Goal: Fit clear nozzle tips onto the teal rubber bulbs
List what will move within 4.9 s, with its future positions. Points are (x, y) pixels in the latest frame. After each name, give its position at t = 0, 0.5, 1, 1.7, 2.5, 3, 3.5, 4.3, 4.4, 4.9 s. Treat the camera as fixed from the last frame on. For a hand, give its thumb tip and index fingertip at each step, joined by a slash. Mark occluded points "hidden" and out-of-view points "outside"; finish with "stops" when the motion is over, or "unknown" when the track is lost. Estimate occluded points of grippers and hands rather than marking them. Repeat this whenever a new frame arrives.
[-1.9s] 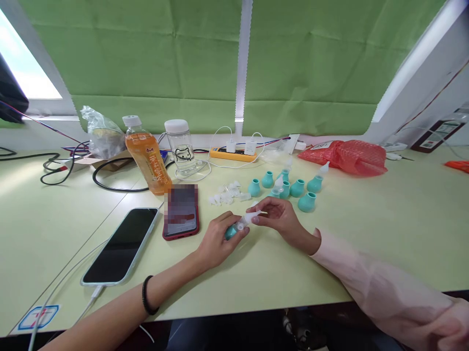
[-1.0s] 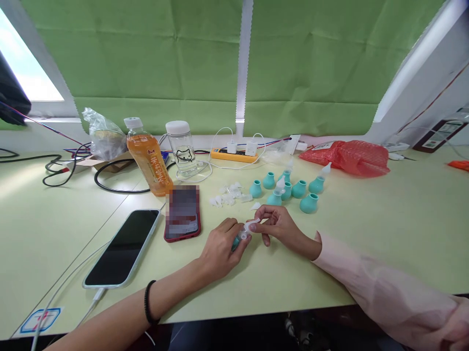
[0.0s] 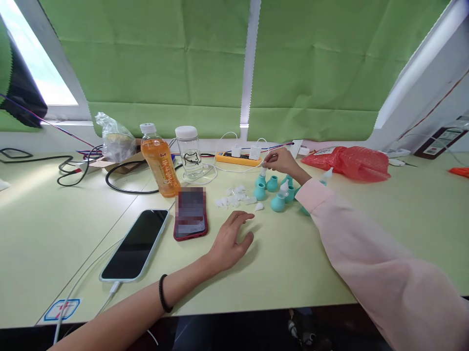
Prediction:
left hand: (250, 234)/(258, 220) (252, 241)/(261, 239) (252, 240)/(260, 242) (245, 234)/(249, 233) (234, 222)/(238, 207) (238, 202)/(237, 204) (246, 220)/(247, 220) (254, 227)/(257, 220) (253, 226)/(258, 220) (254, 226)/(257, 224)
right hand: (263, 164)/(265, 163) (245, 192)/(235, 186) (231, 213)/(220, 205) (246, 213)/(237, 209) (254, 223)/(253, 219) (254, 232)/(254, 229) (258, 228)/(257, 221) (256, 232)/(254, 225) stops

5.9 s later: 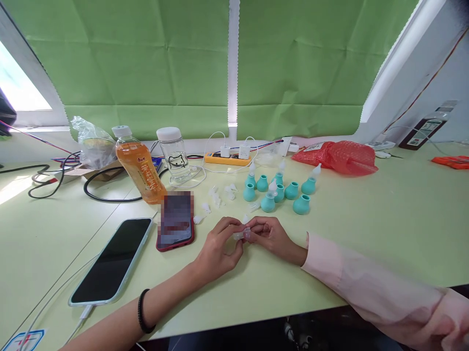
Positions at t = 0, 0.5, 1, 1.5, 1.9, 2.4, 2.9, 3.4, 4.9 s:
clear plastic connector tube: (243, 234) (245, 237) (242, 242) (241, 239) (242, 238) (239, 235) (237, 229) stops
clear nozzle tip: (255, 206) (255, 206) hidden hidden hidden hidden hidden (247, 209) (248, 218)
left hand: (241, 241)/(249, 234) (245, 231)/(248, 228) (249, 240)/(253, 232) (252, 245)/(254, 238) (252, 244)/(254, 240) (251, 240)/(245, 234) (245, 235)/(243, 227) stops
right hand: (245, 240)/(244, 232) (244, 243)/(239, 233) (246, 214)/(244, 207) (218, 208)/(212, 204) (234, 213)/(221, 208) (257, 221)/(241, 217) unknown

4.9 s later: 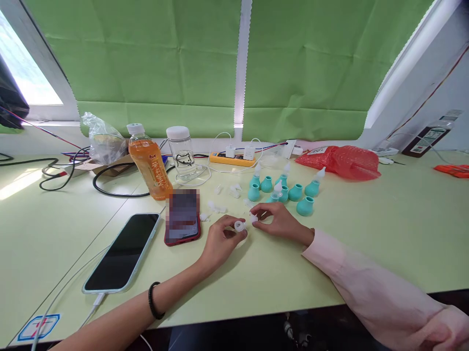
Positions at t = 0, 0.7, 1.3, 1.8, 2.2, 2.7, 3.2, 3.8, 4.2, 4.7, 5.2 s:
teal rubber bulb: (284, 194) (286, 194) (273, 222) (267, 232) (263, 234) (265, 234) (236, 235) (233, 237) (233, 236) (235, 238) (235, 241)
clear plastic connector tube: (240, 226) (241, 227) (239, 223) (247, 234) (245, 237) (246, 236) (231, 215) (241, 229) (241, 229) (243, 231) (242, 233)
clear nozzle tip: (253, 217) (249, 211) (249, 211) (249, 211) (249, 211) (249, 211) (246, 211) (253, 212) (249, 222) (250, 225) (250, 227)
left hand: (246, 232)/(247, 224) (246, 232)/(246, 224) (246, 226)/(246, 222) (253, 236)/(254, 240) (251, 241)/(256, 237) (254, 241)/(255, 231) (238, 216)/(242, 214) (249, 232)/(243, 243) (249, 233)/(241, 243) (251, 235)/(244, 245) (253, 236)/(249, 241)
right hand: (254, 224)/(250, 216) (284, 195)/(285, 188) (266, 227)/(268, 215) (262, 233)/(259, 232) (257, 242)/(254, 239) (256, 249)/(253, 240) (252, 219)/(244, 209) (255, 215)/(251, 210) (254, 224)/(253, 217) (255, 227)/(251, 220) (256, 230)/(253, 222)

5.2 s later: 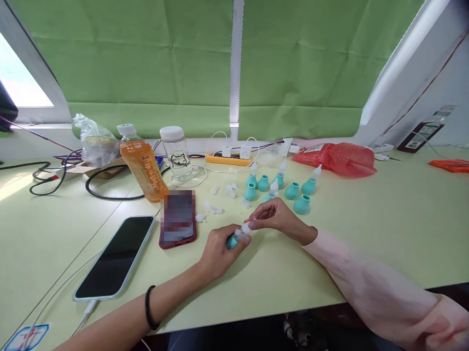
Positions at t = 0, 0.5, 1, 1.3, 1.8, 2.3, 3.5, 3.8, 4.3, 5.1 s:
teal rubber bulb: (232, 242) (291, 203) (292, 191) (280, 196) stops
clear plastic connector tube: (240, 233) (293, 188) (287, 181) (284, 184) (284, 184) hidden hidden hidden hidden hidden
clear nozzle tip: (247, 227) (294, 179) (289, 174) (285, 178) stops
left hand: (250, 236)/(246, 241) (235, 224)/(243, 225) (238, 239)/(246, 236) (241, 240)/(248, 240) (241, 240)/(247, 238) (246, 243)/(248, 239) (238, 223)/(237, 207) (241, 227)/(242, 220) (244, 231)/(233, 233) (241, 236)/(244, 223)
right hand: (253, 230)/(250, 222) (293, 177)/(293, 171) (289, 172)/(289, 169) (250, 213)/(243, 212) (245, 219)/(239, 217) (246, 213)/(243, 216) (243, 212)/(240, 213) (242, 216)/(239, 216) (243, 228)/(241, 226) (248, 224)/(247, 222)

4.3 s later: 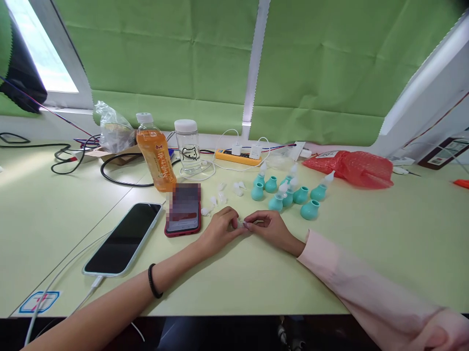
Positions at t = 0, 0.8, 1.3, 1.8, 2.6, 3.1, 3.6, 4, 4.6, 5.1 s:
clear plastic connector tube: (243, 223) (245, 224) (245, 224) (245, 223) (245, 222) (247, 224) (252, 228) (249, 230) (251, 234) (242, 220)
left hand: (247, 229)/(237, 230) (245, 233)/(248, 221) (248, 234)/(248, 217) (250, 232)/(248, 215) (247, 224)/(246, 217) (249, 229)/(249, 219) (249, 233)/(253, 222) (248, 232)/(252, 223) (252, 238)/(256, 227) (243, 211)/(249, 220)
right hand: (246, 226)/(244, 224) (252, 222)/(251, 221) (253, 226)/(251, 223) (254, 225)/(249, 222) (255, 229)/(248, 223) (255, 225)/(253, 226) (255, 222)/(252, 222) (253, 223)/(251, 225) (251, 231)/(253, 230) (315, 189)/(325, 184)

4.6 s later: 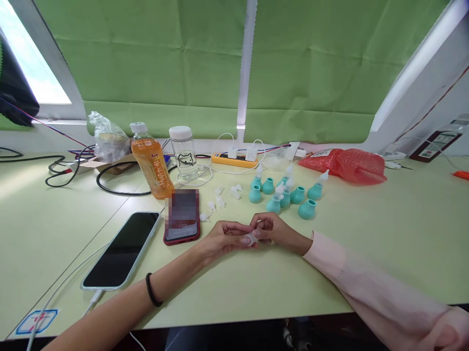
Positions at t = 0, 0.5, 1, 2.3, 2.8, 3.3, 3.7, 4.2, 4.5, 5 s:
clear plastic connector tube: (251, 238) (241, 225) (238, 225) (247, 229) (248, 237) (250, 239) (252, 240) (250, 236) stops
teal rubber bulb: (307, 210) (307, 210) (309, 220) (264, 240) (267, 245) (270, 245) (274, 245) (272, 241) (270, 240) (251, 259)
left hand: (251, 242)/(255, 231) (241, 215)/(249, 224) (239, 215)/(247, 219) (251, 231)/(245, 224) (253, 242)/(245, 233) (255, 243)/(244, 236) (259, 249)/(248, 238) (256, 243)/(249, 234) (256, 242)/(248, 232) (253, 239)/(254, 239)
right hand: (251, 235)/(253, 234) (311, 189)/(320, 184) (312, 225)/(309, 219) (259, 242)/(258, 233) (265, 251)/(267, 251) (269, 265)/(271, 260) (273, 262)/(273, 261) (267, 256)/(270, 255) (264, 254)/(266, 253) (261, 249)/(248, 236)

